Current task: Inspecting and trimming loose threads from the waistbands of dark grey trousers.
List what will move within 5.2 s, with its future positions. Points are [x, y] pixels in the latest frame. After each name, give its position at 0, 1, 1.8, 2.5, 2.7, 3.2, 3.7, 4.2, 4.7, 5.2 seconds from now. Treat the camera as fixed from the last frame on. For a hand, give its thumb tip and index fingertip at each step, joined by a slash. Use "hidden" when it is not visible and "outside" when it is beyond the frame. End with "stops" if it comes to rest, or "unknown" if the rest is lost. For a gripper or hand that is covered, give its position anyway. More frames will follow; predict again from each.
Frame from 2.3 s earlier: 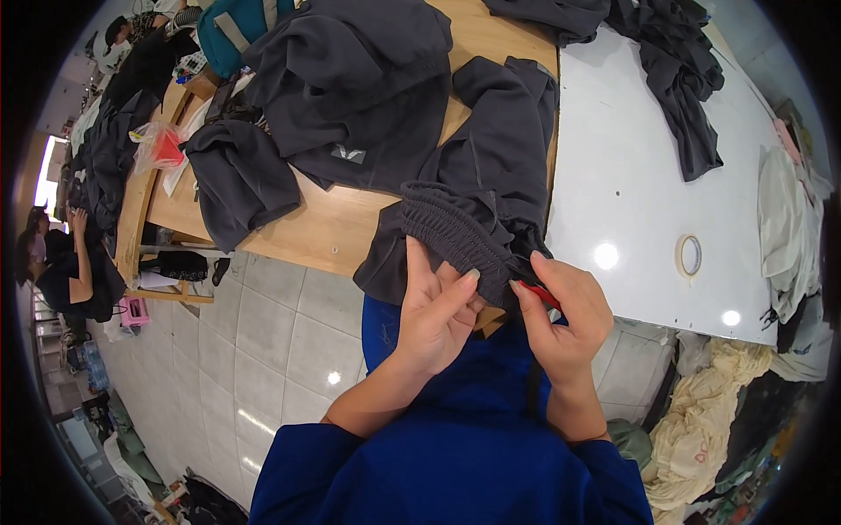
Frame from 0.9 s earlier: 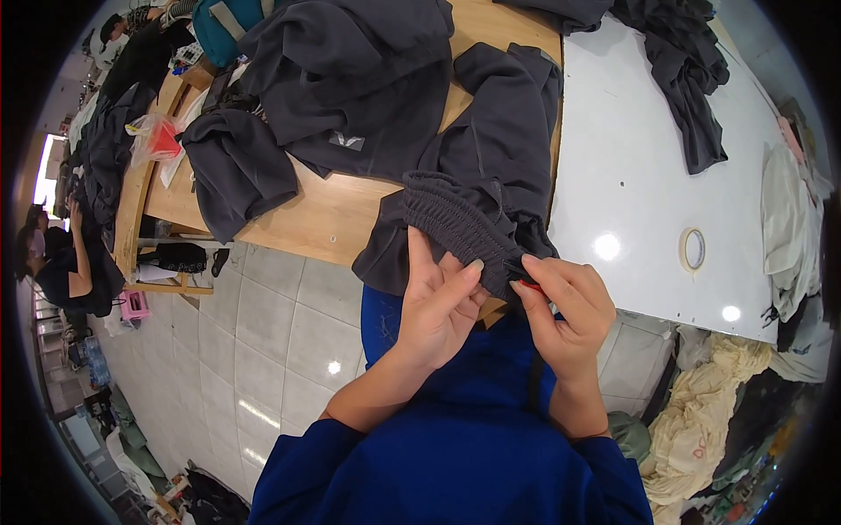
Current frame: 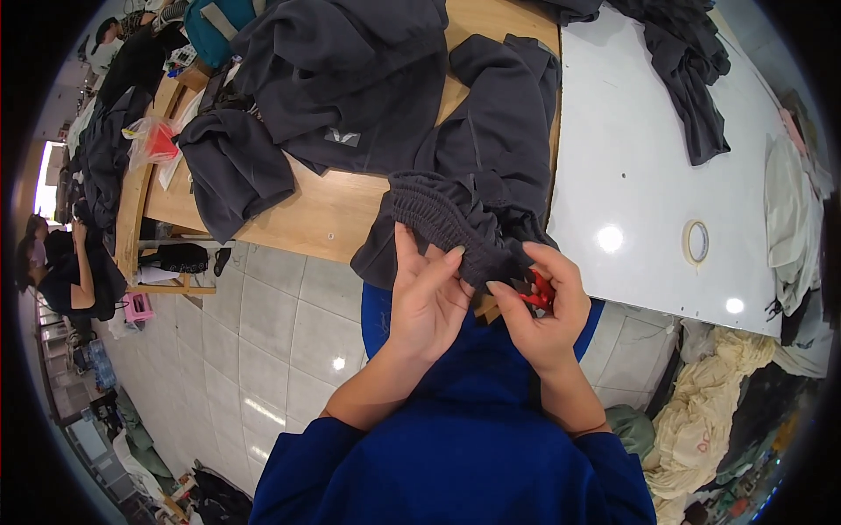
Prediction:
dark grey shorts: [457, 231] [455, 242] [462, 245] [444, 275] [481, 270] [484, 234] [470, 201] [478, 208] [480, 218] [482, 227]
red thread snips: [539, 291] [550, 295] [621, 266] [531, 285] [593, 248] [635, 231] [579, 236] [550, 259] [532, 228] [529, 232]
left hand: [454, 254]/[422, 196] [392, 236]/[402, 198] [365, 241]/[389, 214] [353, 245]/[408, 214] [350, 241]/[413, 214] [376, 214]/[368, 174] [377, 164]/[367, 140] [457, 150]/[443, 154] [476, 199]/[454, 160] [474, 202]/[470, 174]
right hand: [491, 286]/[529, 244] [511, 290]/[507, 278] [592, 254]/[590, 234] [503, 309]/[504, 287] [581, 254]/[547, 242] [617, 219]/[614, 214] [589, 201]/[575, 184] [557, 237]/[544, 208] [509, 219]/[515, 199] [513, 229]/[518, 207]

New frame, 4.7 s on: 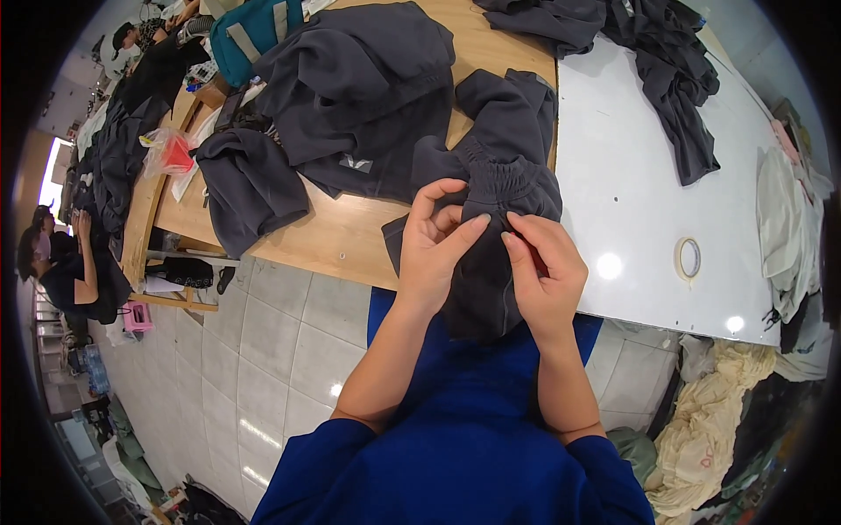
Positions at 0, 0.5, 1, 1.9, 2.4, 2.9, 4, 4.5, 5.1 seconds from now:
dark grey shorts: [484, 236] [485, 244] [485, 245] [488, 248] [489, 240] [480, 215] [479, 216] [478, 214] [473, 223]
red thread snips: [530, 245] [527, 249] [529, 250] [531, 248] [559, 240] [539, 267] [517, 266] [525, 262] [531, 277]
left hand: [480, 220]/[460, 186] [478, 223]/[474, 199] [475, 220]/[480, 215] [486, 229]/[482, 227] [472, 191]/[468, 191] [475, 244]/[449, 211] [486, 260]/[487, 244] [480, 245]/[474, 227] [372, 259]/[382, 248]
right hand: [509, 238]/[514, 220] [513, 247]/[517, 227] [514, 251]/[518, 228] [516, 247]/[523, 226] [539, 234]/[547, 214] [528, 265]/[531, 249] [504, 263]/[511, 246] [514, 260]/[521, 243] [518, 274]/[523, 254]

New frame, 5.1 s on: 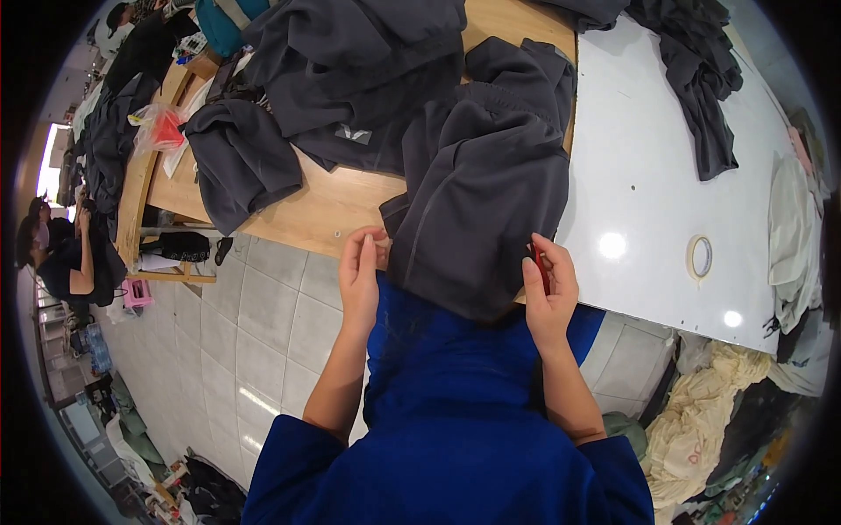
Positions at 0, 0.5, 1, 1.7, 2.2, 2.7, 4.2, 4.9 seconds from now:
red thread snips: [540, 266] [486, 313] [578, 272] [554, 287] [582, 275] [553, 266] [559, 302] [551, 311]
left hand: [370, 239]/[381, 226] [404, 234]/[422, 229] [485, 308]/[460, 308] [408, 225]/[460, 219] [434, 245]/[458, 231] [417, 216]/[465, 205] [505, 262]/[513, 258] [511, 269]/[507, 265]
right hand: [526, 262]/[533, 241] [460, 309]/[474, 287] [573, 253]/[556, 261] [569, 247]/[543, 242] [575, 243]/[561, 250] [558, 240]/[546, 230] [541, 310]/[549, 266] [540, 305]/[544, 279]

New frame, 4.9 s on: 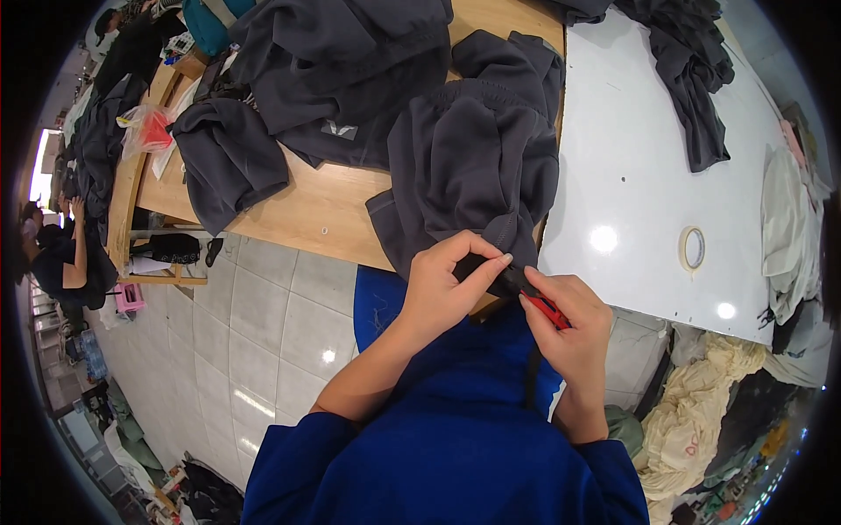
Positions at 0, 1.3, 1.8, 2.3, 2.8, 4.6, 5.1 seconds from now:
red thread snips: [541, 304] [525, 300] [541, 294] [532, 274] [537, 264] [570, 269] [564, 265]
left hand: [500, 262]/[495, 258] [493, 265]/[490, 264] [482, 258]/[485, 256] [383, 206]/[411, 170] [384, 209]/[405, 169] [502, 255]/[497, 235] [495, 250]/[490, 229]
right hand: [530, 299]/[533, 271] [518, 294]/[517, 270] [523, 289]/[529, 261] [502, 271]/[510, 238] [510, 255]/[510, 237] [539, 249]/[536, 242] [548, 274]/[562, 245]

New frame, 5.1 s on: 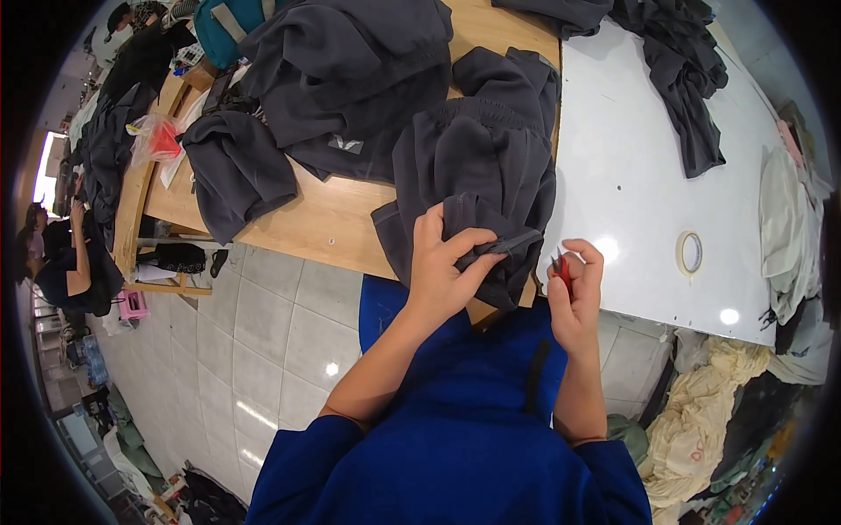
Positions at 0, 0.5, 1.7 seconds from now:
red thread snips: [561, 270] [535, 267] [571, 308]
left hand: [495, 259]/[491, 239] [496, 262]/[492, 241] [501, 271]/[507, 253]
right hand: [546, 280]/[558, 252] [527, 270]/[537, 245] [542, 300]/[549, 292]

